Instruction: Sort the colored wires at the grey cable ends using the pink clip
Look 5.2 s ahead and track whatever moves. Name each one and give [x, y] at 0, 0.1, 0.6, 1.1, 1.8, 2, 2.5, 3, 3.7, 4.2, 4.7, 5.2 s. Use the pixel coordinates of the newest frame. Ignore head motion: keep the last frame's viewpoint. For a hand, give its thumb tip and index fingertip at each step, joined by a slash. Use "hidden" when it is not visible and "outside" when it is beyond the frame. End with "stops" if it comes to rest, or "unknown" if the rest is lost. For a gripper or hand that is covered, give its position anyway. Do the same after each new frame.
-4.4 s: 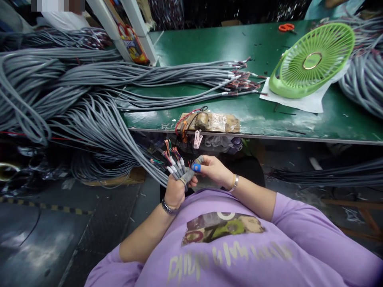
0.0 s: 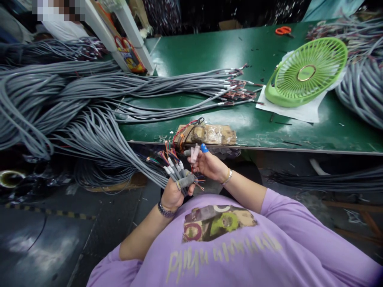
left hand: [192, 177]/[190, 180] [190, 175]/[190, 178] [191, 171]/[190, 175] [191, 173]/[190, 176] [191, 170]/[190, 174] [192, 171]/[191, 174] [191, 175]/[191, 178] [190, 173]/[190, 175] [191, 172]/[193, 173] [192, 176]/[191, 181] [198, 181]/[197, 190] [193, 178]/[192, 183]
right hand: [199, 145]/[189, 155] [196, 148]/[190, 155] [198, 144]/[191, 152] [199, 144]/[191, 151] [195, 145]/[193, 154] [196, 145]/[192, 151] [199, 142]/[191, 155] [196, 149]/[198, 156] [198, 141]/[191, 153] [204, 160]/[196, 168] [191, 176]/[195, 177] [202, 157]/[199, 165]

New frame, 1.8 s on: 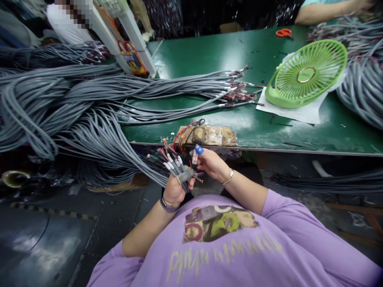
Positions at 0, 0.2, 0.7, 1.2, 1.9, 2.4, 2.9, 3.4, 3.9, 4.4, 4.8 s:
left hand: [192, 171]/[191, 174] [192, 171]/[192, 174] [191, 176]/[191, 178] [190, 174]/[190, 175] [191, 172]/[193, 173] [193, 177]/[192, 181] [198, 181]/[198, 190] [193, 179]/[193, 184] [193, 170]/[192, 175] stops
right hand: [196, 146]/[193, 155] [197, 146]/[193, 152] [200, 143]/[191, 156] [196, 150]/[199, 157] [199, 142]/[192, 154] [205, 161]/[196, 169] [191, 176]/[196, 178] [202, 158]/[199, 166] [201, 146]/[198, 160] [198, 141]/[192, 152] [203, 140]/[191, 152]

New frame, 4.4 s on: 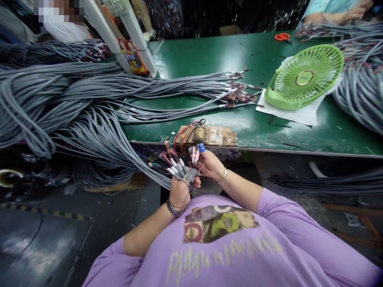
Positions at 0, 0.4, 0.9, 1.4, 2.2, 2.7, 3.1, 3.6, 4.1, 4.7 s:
left hand: [195, 169]/[194, 175] [195, 169]/[195, 175] [199, 179]/[201, 188] [198, 178]/[200, 184] [192, 174]/[194, 179] [196, 178]/[198, 186] [200, 182]/[201, 192] [203, 185]/[202, 196] [194, 173]/[196, 180] [197, 171]/[197, 178]
right hand: [199, 141]/[192, 151] [204, 140]/[192, 152] [196, 175]/[199, 173] [200, 169]/[199, 171] [191, 170]/[197, 172] [193, 168]/[199, 170] [195, 172]/[199, 173] [196, 176]/[200, 175] [199, 150]/[196, 160] [199, 143]/[192, 153]

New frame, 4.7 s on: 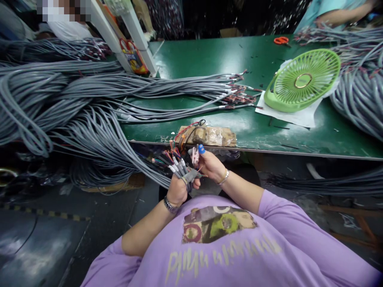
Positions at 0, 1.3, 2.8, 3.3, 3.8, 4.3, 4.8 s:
left hand: [197, 171]/[196, 178] [194, 169]/[195, 175] [193, 174]/[196, 182] [200, 179]/[201, 188] [194, 174]/[196, 181] [194, 168]/[196, 174] [194, 173]/[196, 180]

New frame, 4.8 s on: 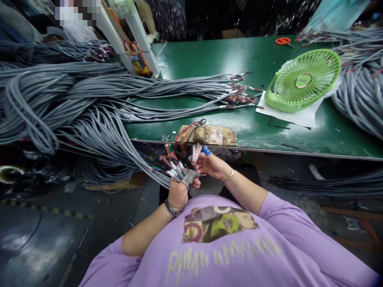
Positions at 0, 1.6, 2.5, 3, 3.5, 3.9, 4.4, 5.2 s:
left hand: [194, 171]/[196, 178] [197, 167]/[199, 174] [190, 172]/[193, 180] [194, 167]/[194, 173] [194, 171]/[196, 178] [190, 170]/[192, 175] [193, 166]/[194, 171] [187, 168]/[188, 174]
right hand: [202, 147]/[194, 160] [199, 142]/[191, 153] [195, 170]/[199, 170] [198, 142]/[191, 153] [203, 141]/[193, 152] [197, 145]/[190, 155] [197, 144]/[193, 152] [197, 147]/[194, 156]

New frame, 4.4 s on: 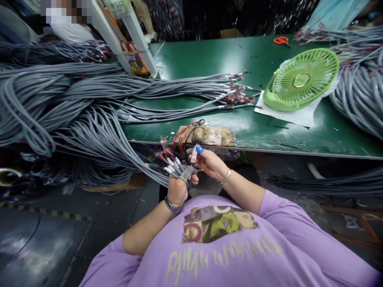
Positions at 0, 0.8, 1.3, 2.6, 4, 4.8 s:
left hand: [192, 166]/[193, 172] [186, 169]/[187, 175] [189, 167]/[189, 175] [191, 170]/[192, 180] [191, 175]/[192, 183] [190, 169]/[192, 177]
right hand: [195, 144]/[192, 153] [195, 148]/[193, 157] [197, 145]/[191, 152] [204, 145]/[196, 154] [197, 167]/[196, 168] [194, 175]/[195, 171]

